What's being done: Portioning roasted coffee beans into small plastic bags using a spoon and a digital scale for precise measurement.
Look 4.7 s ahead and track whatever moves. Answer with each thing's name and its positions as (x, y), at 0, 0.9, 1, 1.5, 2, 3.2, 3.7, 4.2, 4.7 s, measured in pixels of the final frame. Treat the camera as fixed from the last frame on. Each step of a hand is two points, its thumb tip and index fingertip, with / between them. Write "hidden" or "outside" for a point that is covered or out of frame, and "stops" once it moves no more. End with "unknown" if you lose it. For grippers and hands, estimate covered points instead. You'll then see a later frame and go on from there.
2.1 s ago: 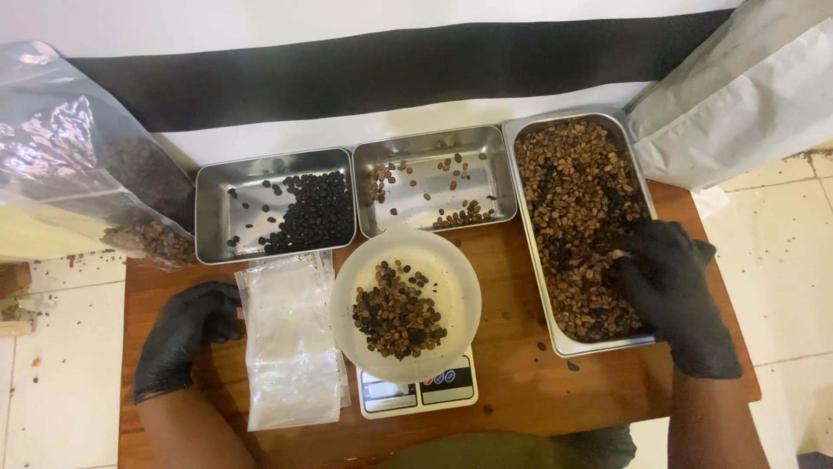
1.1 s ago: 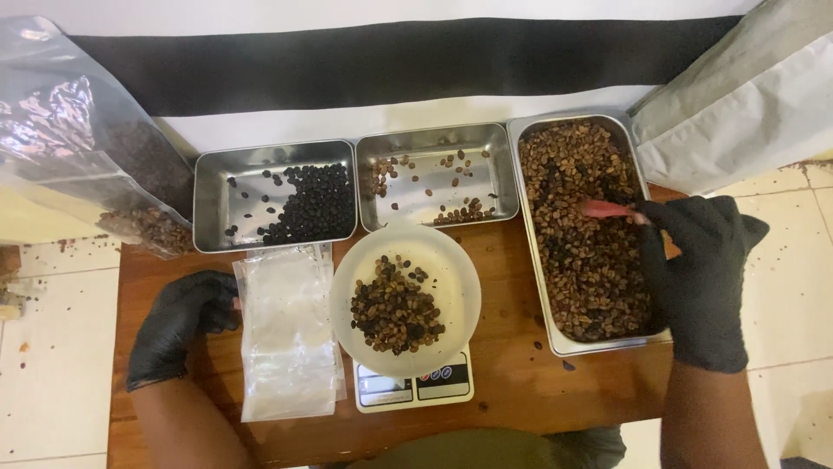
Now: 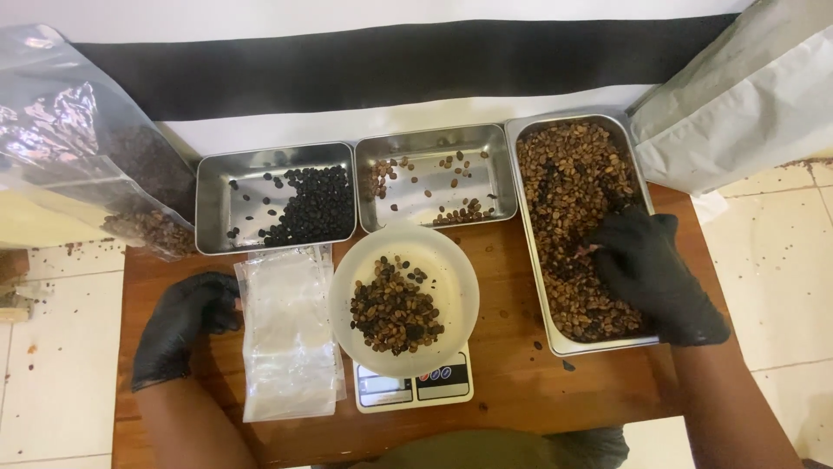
small red plastic spoon: (588, 250) (589, 237) (560, 237) (558, 211) (583, 234) (602, 240) (459, 253) (576, 232) (589, 250)
right hand: (605, 257)/(588, 253) (618, 237)/(599, 224) (588, 232)/(569, 221) (597, 230)/(575, 211) (618, 252)/(591, 227) (629, 239)/(610, 227) (501, 261)/(485, 254) (599, 237)/(597, 233) (616, 262)/(590, 244)

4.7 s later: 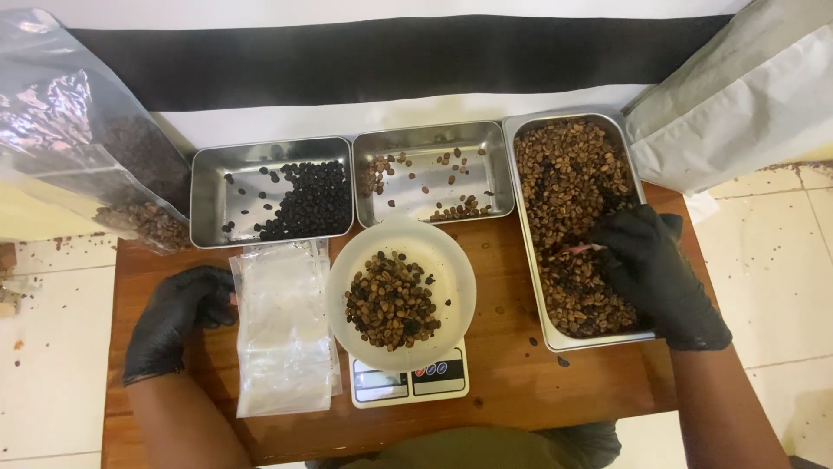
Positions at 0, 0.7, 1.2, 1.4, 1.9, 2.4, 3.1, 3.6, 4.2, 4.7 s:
small red plastic spoon: (583, 248) (603, 244) (596, 229) (514, 235) (584, 202) (575, 224) (574, 175) (581, 209) (514, 233) (573, 204)
right hand: (610, 259)/(584, 242) (610, 255)/(594, 244) (609, 233)/(596, 216) (539, 231)/(522, 232) (619, 223)/(600, 197) (605, 234)/(584, 221) (598, 182)/(573, 168) (598, 207)/(586, 195) (526, 222)/(522, 230) (611, 215)/(596, 202)

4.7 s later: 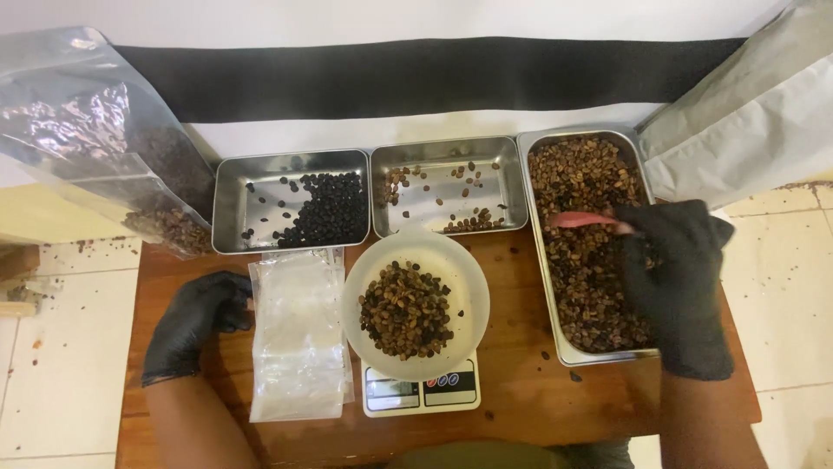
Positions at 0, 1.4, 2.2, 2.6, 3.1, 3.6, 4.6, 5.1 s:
small red plastic spoon: (588, 219) (646, 250) (619, 238) (626, 275) (620, 264) (599, 260) (605, 242) (610, 255)
left hand: (228, 295)/(255, 290) (234, 302)/(252, 294) (240, 313)/(251, 293) (217, 304)/(206, 301) (187, 281)/(193, 261) (181, 279)/(188, 259) (221, 303)/(199, 288) (211, 308)/(200, 288)
right hand: (626, 230)/(612, 217) (658, 260)/(643, 255) (652, 262)/(636, 244) (632, 286)/(623, 279) (641, 266)/(631, 265) (630, 259)/(615, 254) (629, 251)/(616, 244) (633, 257)/(617, 248)

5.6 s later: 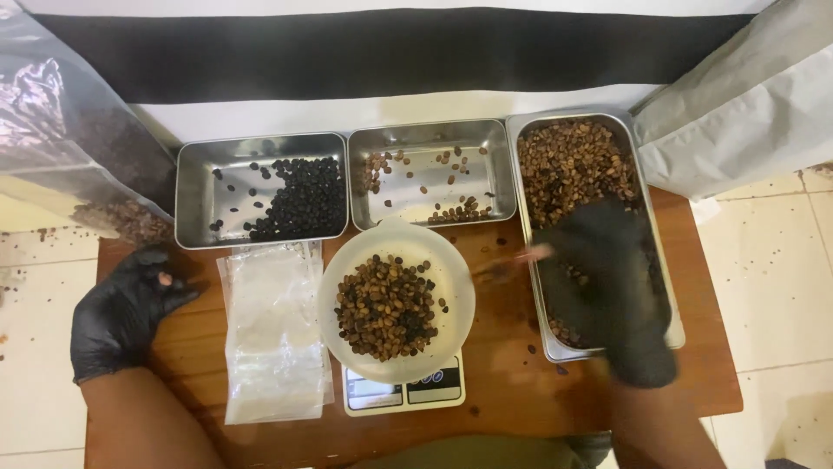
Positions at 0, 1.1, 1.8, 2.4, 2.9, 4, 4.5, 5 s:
small red plastic spoon: (518, 259) (630, 222) (550, 256) (619, 208) (604, 259) (437, 284) (625, 221) (601, 235)
left hand: (170, 297)/(187, 282) (198, 296)/(176, 262) (196, 297)/(173, 263) (200, 295)/(180, 269) (192, 292)/(175, 265) (200, 295)/(185, 268) (195, 293)/(184, 272) (199, 299)/(185, 277)
right hand: (542, 257)/(529, 260) (637, 222)/(625, 221) (577, 252)/(555, 251) (642, 222)/(638, 221) (618, 263)/(602, 262) (479, 293)/(472, 286) (654, 236)/(644, 230) (627, 249)/(606, 234)

